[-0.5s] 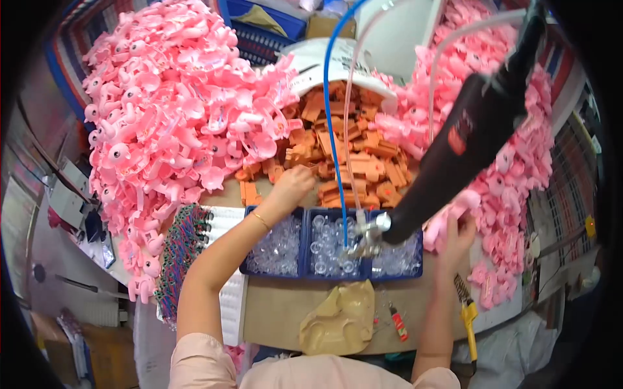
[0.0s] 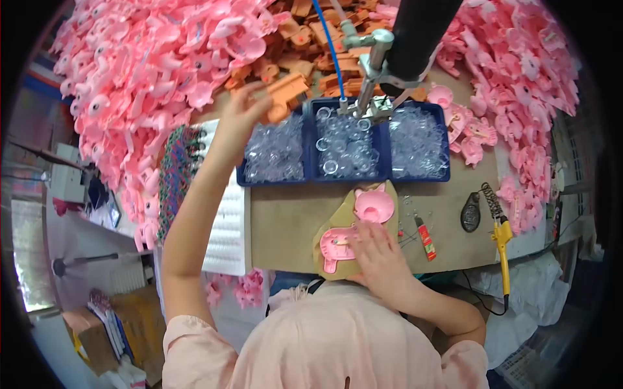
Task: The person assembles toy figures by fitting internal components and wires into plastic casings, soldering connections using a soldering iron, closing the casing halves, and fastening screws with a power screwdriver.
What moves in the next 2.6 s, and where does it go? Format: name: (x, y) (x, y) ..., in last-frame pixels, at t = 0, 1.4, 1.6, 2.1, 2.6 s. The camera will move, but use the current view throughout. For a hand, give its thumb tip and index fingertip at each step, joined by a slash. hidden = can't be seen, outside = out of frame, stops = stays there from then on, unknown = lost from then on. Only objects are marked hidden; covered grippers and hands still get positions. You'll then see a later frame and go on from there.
pink toy casing half: (358, 228) (370, 222) stops
orange plastic gearbox module: (284, 95) (349, 239) (358, 235) (349, 270) (368, 262)
left hand: (272, 98)/(268, 87) (350, 261)/(342, 238) (355, 255)/(346, 228) (332, 283)/(342, 256) (351, 278)/(359, 250)
right hand: (354, 275)/(349, 246) (373, 237)/(379, 231) (371, 229)/(377, 225) (371, 285)/(375, 252) (387, 265)/(386, 240)

